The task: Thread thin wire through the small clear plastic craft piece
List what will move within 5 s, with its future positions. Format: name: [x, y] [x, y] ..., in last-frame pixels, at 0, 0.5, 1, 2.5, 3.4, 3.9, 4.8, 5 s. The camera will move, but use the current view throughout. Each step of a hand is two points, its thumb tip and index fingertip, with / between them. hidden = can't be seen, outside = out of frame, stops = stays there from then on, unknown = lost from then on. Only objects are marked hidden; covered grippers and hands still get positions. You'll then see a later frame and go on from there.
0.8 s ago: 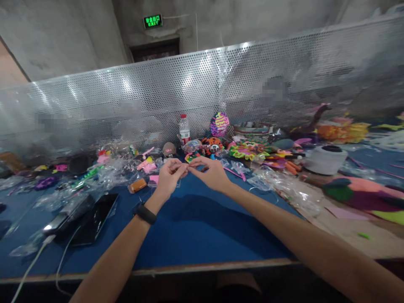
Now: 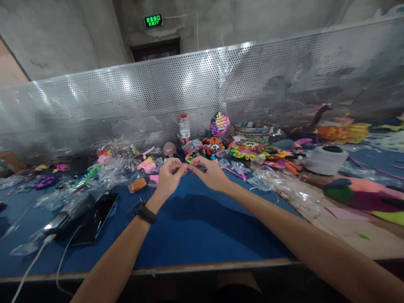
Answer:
small clear ribbed craft piece with thin wire: [186, 171] [186, 171] [184, 173] [187, 184] [196, 185] [196, 188] [191, 178] [191, 178]
left hand: [190, 165]/[182, 166] [190, 166]/[181, 167] [186, 163]/[179, 163] [192, 170]/[189, 166] [193, 175]/[194, 176] [196, 178]/[196, 179] [188, 170]/[185, 166] [188, 170]/[186, 165]

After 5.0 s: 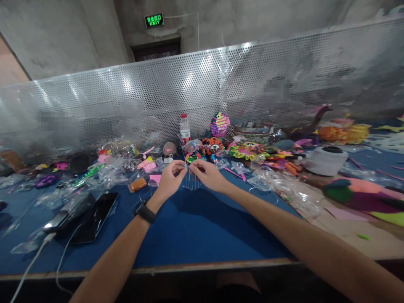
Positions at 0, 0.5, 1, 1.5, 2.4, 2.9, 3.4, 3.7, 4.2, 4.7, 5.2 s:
left hand: [188, 169]/[186, 165] [189, 170]/[189, 158] [189, 171]/[191, 163] [190, 174]/[194, 165] [192, 176]/[193, 175] [190, 170]/[189, 171] stops

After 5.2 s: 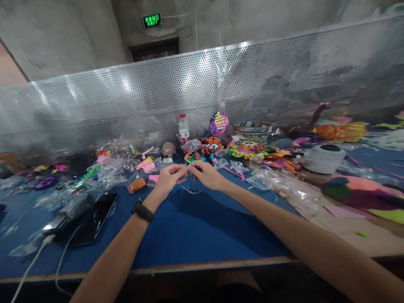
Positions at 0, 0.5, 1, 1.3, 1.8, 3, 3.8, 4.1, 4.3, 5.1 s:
left hand: [190, 168]/[186, 170] [195, 175]/[191, 177] [193, 174]/[190, 176] [193, 174]/[189, 176] [193, 175]/[188, 173] [190, 173]/[188, 163] [190, 176]/[190, 171] [191, 177]/[191, 171] [191, 176]/[191, 173] [191, 169]/[184, 179]
right hand: [188, 167]/[188, 173] [192, 160]/[193, 165] [187, 163]/[192, 169] [189, 163]/[192, 167] [190, 162]/[193, 167] [188, 165]/[192, 170] [187, 172]/[189, 175] [188, 171]/[191, 175] [189, 172]/[192, 176] [186, 176]/[189, 179]

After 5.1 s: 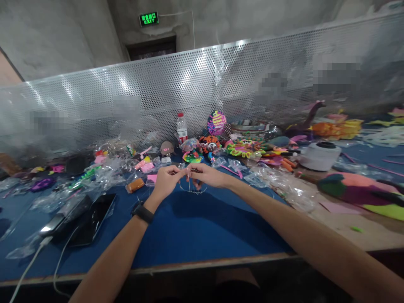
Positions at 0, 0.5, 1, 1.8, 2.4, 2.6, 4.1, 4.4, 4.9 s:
small clear ribbed craft piece with thin wire: [193, 181] [194, 178] [197, 177] [189, 175] [185, 178] [183, 177] [184, 176] [181, 174] [187, 173]
left hand: [189, 168]/[182, 179] [194, 171]/[190, 176] [196, 175]/[193, 176] [188, 170]/[186, 171] [187, 170]/[184, 171] [186, 169]/[179, 169] [185, 171]/[176, 170] [184, 168]/[175, 171] [188, 164]/[178, 168]
right hand: [184, 175]/[187, 178] [186, 167]/[190, 171] [192, 158]/[195, 166] [187, 165]/[187, 163] [185, 167]/[187, 172] [186, 166]/[186, 169] [186, 167]/[186, 170] [187, 168]/[188, 170] [191, 160]/[190, 164]

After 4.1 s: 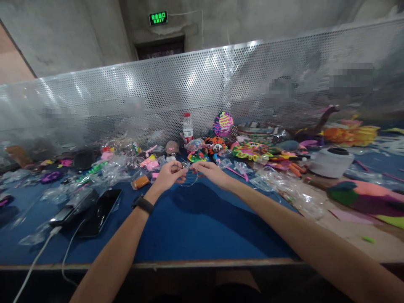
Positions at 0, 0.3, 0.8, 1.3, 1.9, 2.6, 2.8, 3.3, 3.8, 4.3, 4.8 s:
small clear ribbed craft piece with thin wire: [189, 175] [187, 173] [192, 172] [195, 172] [194, 169] [192, 167] [193, 168] [193, 167] [190, 170] [188, 171] [191, 172]
left hand: [190, 170]/[181, 169] [189, 167]/[180, 169] [194, 163]/[183, 167] [193, 163]/[183, 167] [194, 164]/[183, 167] [192, 167]/[190, 169] [193, 168]/[195, 171] [193, 169]/[194, 171] [188, 162]/[181, 163] [189, 164]/[181, 164] [192, 165]/[184, 168]
right hand: [192, 166]/[191, 169] [192, 167]/[193, 169] [197, 159]/[196, 163] [198, 158]/[192, 160] [197, 157]/[194, 161] [195, 163]/[193, 162] [196, 162]/[193, 161] [195, 162]/[192, 162] [193, 161]/[191, 164] [193, 165]/[193, 163] [195, 164]/[189, 165]

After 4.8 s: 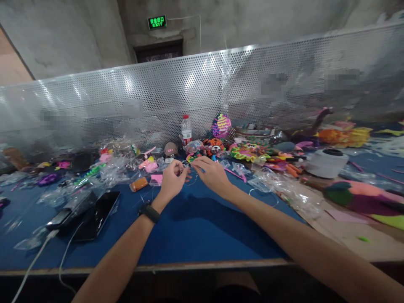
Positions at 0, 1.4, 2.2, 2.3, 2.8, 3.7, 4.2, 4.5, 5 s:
left hand: [191, 167]/[183, 170] [189, 163]/[181, 165] [188, 167]/[185, 168] [188, 168]/[186, 169] [189, 168]/[184, 168] [187, 164]/[182, 166] [187, 168]/[188, 167] [188, 169]/[189, 166] [181, 167]/[178, 165]
right hand: [193, 165]/[188, 167] [197, 155]/[194, 166] [193, 163]/[189, 166] [192, 164]/[189, 168] [190, 165]/[188, 170] [193, 159]/[191, 169] [192, 169]/[188, 169] [192, 168]/[187, 170] [193, 165]/[189, 168]

